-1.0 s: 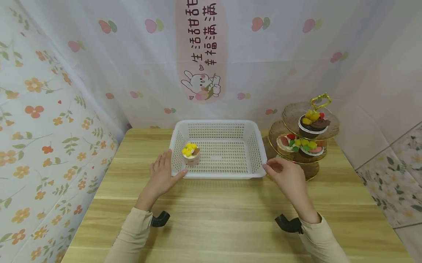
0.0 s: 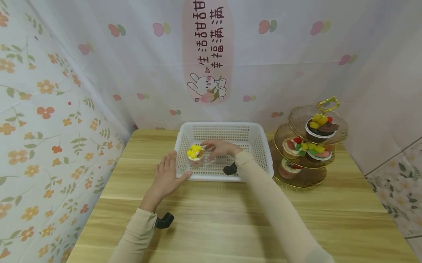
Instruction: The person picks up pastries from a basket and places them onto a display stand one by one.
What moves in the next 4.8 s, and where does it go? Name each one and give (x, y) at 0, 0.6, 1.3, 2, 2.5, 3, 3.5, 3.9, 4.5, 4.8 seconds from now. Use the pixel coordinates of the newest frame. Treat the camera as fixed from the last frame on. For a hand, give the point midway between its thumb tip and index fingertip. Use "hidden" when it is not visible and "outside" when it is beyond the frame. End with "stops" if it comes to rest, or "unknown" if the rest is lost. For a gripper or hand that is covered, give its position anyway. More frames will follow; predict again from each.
cupcake with yellow fruit topping: (196, 155) (196, 154) (203, 153) (252, 157) (314, 183) (322, 180) (317, 175) (310, 173) stops
right hand: (205, 153) (200, 156) (208, 152) (260, 160) (322, 187) (331, 184) (325, 177) (318, 176) stops

